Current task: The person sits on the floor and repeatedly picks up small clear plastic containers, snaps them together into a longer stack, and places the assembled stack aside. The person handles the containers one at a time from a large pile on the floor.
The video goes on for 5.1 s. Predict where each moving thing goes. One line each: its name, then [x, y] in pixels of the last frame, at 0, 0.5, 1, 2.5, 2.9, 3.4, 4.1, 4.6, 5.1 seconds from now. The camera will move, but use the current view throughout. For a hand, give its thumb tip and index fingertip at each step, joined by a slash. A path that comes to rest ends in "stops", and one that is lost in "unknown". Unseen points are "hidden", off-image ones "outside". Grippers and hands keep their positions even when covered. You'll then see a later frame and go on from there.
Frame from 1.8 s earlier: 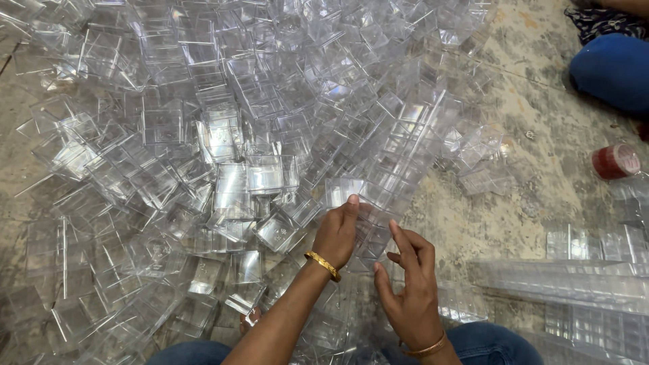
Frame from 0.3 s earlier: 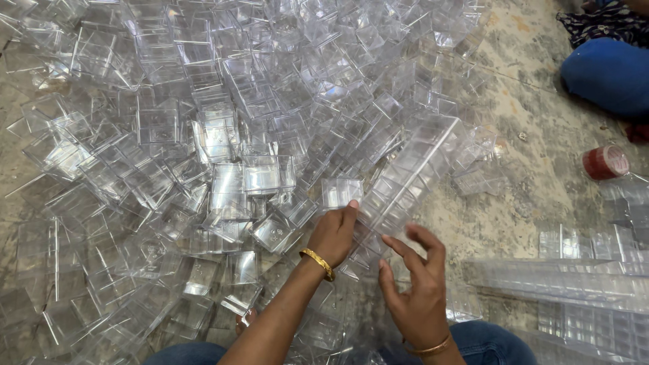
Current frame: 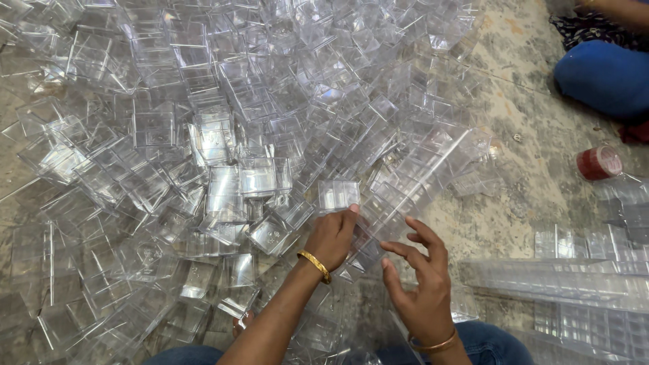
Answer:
long stack of clear plastic containers: [410, 199] [422, 210] [431, 226] [510, 243] [528, 233] stops
left hand: [355, 206]/[349, 233] [363, 212]/[352, 243] [375, 234]/[360, 255] [371, 244]/[378, 220] [364, 240]/[369, 222] [361, 243]/[365, 224] [310, 182]/[318, 168] [334, 223]/[329, 178] [338, 281]/[335, 242]
right hand: [387, 262]/[387, 244] [430, 238]/[442, 209] [481, 229]/[490, 208] [519, 252]/[565, 221] [514, 249]/[574, 215] [428, 292]/[441, 272] [421, 287]/[426, 253] [359, 304]/[354, 274] [377, 271]/[379, 256]

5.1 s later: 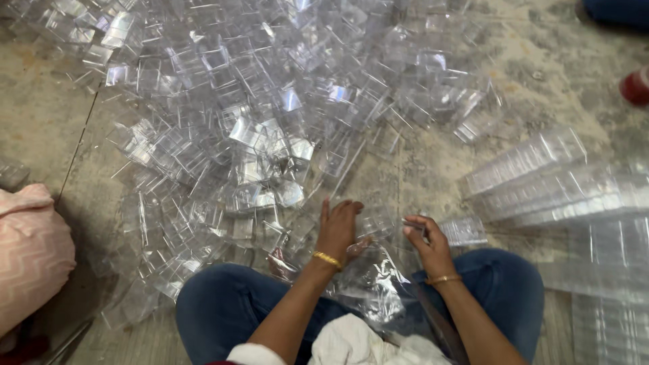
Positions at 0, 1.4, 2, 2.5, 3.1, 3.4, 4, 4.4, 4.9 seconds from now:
stack of clear plastic containers: hidden [360, 261] [346, 223] [358, 240] [384, 263] [382, 265] [356, 245] [377, 256] [388, 246]
small clear plastic container: hidden hidden hidden [421, 209] [401, 248] [394, 253] hidden hidden hidden
small clear plastic container: hidden [362, 194] [362, 194] [362, 194] [362, 194] [362, 194] [389, 188] [386, 207] hidden
left hand: [368, 240]/[361, 205] [355, 272]/[348, 253] [320, 231]/[327, 205] [341, 233]/[350, 220] [363, 262]/[370, 233] [359, 263]/[369, 237] [332, 233]/[355, 238] [353, 245]/[373, 261] [359, 248]/[370, 245]
right hand: [404, 228]/[405, 215] [386, 244]/[369, 237] [384, 264]/[370, 236] [440, 199]/[424, 195] [411, 230]/[400, 233] [401, 234]/[392, 237] [407, 222]/[402, 185] [417, 223]/[385, 193] [386, 275]/[383, 236]

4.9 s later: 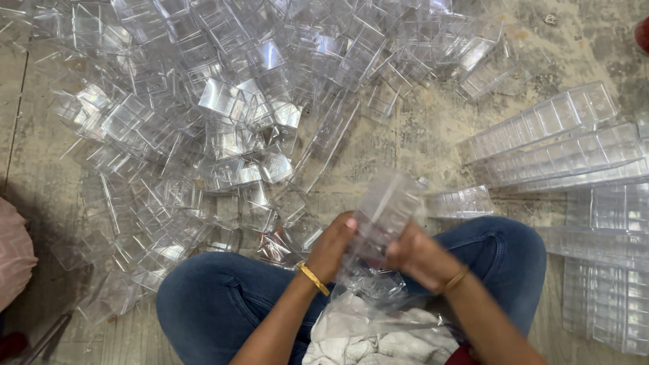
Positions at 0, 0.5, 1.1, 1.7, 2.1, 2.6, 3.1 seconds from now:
stack of clear plastic containers: [383, 218] [438, 193] [439, 193] [491, 199] [495, 210] [481, 205] [454, 193]
small clear plastic container: hidden hidden [357, 187] [414, 181] [415, 188] hidden hidden
small clear plastic container: hidden [335, 245] [335, 245] [335, 251] [334, 253] [373, 194] [367, 201]
left hand: [353, 222]/[364, 217] [292, 170]/[278, 134] [329, 170]/[354, 176] [350, 240]/[345, 221] [327, 261]/[333, 237] [364, 212]/[362, 173] [374, 224]/[370, 168]
right hand: [383, 249]/[378, 208] [396, 235]/[403, 202] [379, 219]/[398, 177] [407, 208]/[417, 177] [414, 212]/[433, 175] [401, 219]/[411, 180] [392, 223]/[397, 212]

